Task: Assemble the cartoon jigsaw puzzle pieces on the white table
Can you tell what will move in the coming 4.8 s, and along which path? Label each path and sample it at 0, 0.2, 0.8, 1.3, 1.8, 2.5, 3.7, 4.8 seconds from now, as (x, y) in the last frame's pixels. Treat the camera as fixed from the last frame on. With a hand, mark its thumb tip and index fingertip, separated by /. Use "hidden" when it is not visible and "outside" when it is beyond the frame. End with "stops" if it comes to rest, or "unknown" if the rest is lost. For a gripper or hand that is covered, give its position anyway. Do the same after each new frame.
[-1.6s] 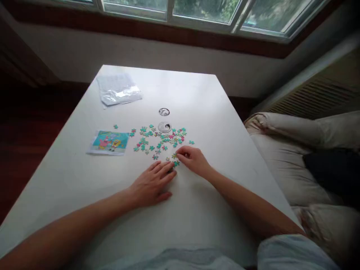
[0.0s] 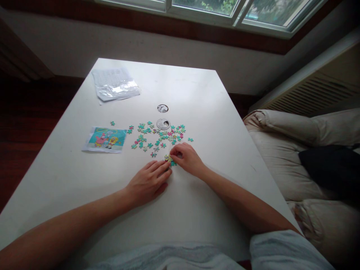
green and yellow puzzle piece: hidden hidden hidden hidden (172, 150) (170, 153) (168, 158) hidden
right hand: (173, 156)/(172, 158) (172, 156)/(172, 157) (170, 157)/(171, 159) (176, 160)/(170, 162) (177, 154)/(171, 155) (174, 153)/(173, 153) (171, 156)/(168, 159) (171, 159)/(165, 158)

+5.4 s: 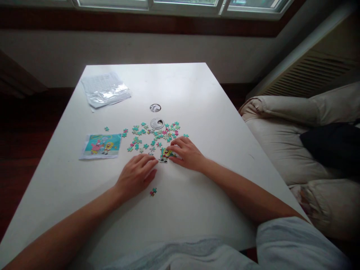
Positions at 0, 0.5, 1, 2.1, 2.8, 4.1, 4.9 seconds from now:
partly assembled cartoon puzzle section: (166, 154) (167, 154) (167, 154) (167, 154) hidden (164, 163) (163, 163)
red and teal puzzle piece: (153, 192) (154, 191) (156, 189) (154, 172) (155, 171) (155, 159) (156, 160)
left hand: (153, 170)/(159, 164) (149, 196)/(155, 189) (152, 183)/(153, 184) (152, 175)/(155, 171) (153, 174)/(157, 171) (155, 161)/(156, 156) (155, 161)/(156, 156)

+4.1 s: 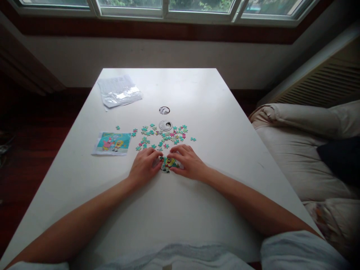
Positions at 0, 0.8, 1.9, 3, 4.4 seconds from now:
partly assembled cartoon puzzle section: (170, 164) (169, 164) (170, 164) (173, 153) (170, 165)
left hand: (161, 161)/(163, 157) (161, 161)/(163, 157) (161, 166)/(165, 162) (167, 177)/(173, 166) (167, 181)/(172, 178)
right hand: (172, 169)/(168, 158) (172, 169)/(167, 159) (171, 167)/(167, 158) (177, 155)/(174, 149) (163, 151)/(162, 149)

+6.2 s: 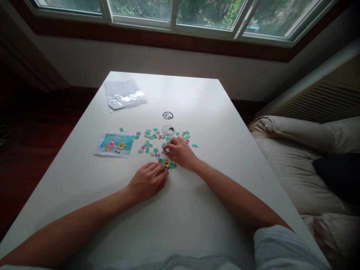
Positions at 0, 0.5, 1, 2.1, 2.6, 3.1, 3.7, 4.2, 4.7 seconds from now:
small teal puzzle piece: (164, 149) (165, 149) (166, 149) (194, 133) (191, 134) (189, 134) hidden hidden hidden
left hand: (165, 178)/(166, 176) (165, 178)/(167, 176) (165, 181)/(171, 175) (166, 181)/(174, 172) (166, 181)/(174, 168) (163, 181)/(172, 169) (156, 166)/(162, 157) (154, 164)/(159, 158) (150, 159)/(155, 153)
right hand: (167, 153)/(164, 150) (166, 154)/(166, 152) (168, 150)/(168, 151) (195, 133)/(193, 133) (192, 134)/(190, 135) stops

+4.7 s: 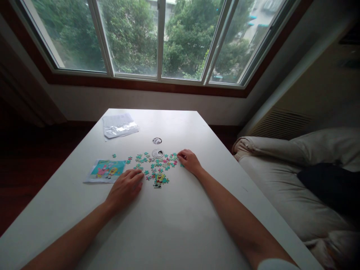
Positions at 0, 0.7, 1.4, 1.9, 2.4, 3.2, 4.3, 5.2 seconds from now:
left hand: (140, 182)/(145, 176) (142, 185)/(148, 180) (151, 204)/(160, 194) (149, 199)/(157, 189) (148, 199)/(157, 188) (149, 199)/(157, 188) (150, 202)/(160, 192) (150, 202)/(160, 192)
right hand: (179, 157)/(178, 158) (173, 163)/(172, 164) (170, 167)/(168, 166) (171, 169)/(167, 169) (170, 172)/(165, 172) (169, 173)/(166, 172) (162, 177)/(161, 180) (162, 175)/(161, 174)

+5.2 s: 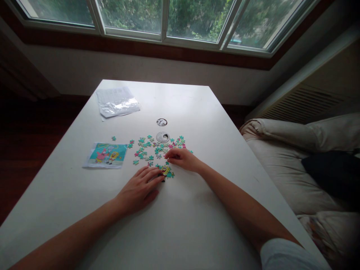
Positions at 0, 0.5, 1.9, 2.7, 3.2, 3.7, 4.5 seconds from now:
partly assembled cartoon puzzle section: (166, 172) (168, 172) (163, 167) (161, 166) (158, 163) (157, 163) (164, 173)
left hand: (156, 189)/(166, 180) (156, 191)/(167, 181) (153, 183)/(161, 175) (152, 182)/(160, 173) (150, 179)/(157, 171) (150, 179)/(157, 170) (155, 188)/(164, 183)
right hand: (168, 161)/(166, 160) (166, 162)/(164, 163) (167, 162)/(165, 164) (167, 161)/(167, 163) (169, 162)/(163, 164) (166, 166)/(161, 167) (178, 145)/(176, 145)

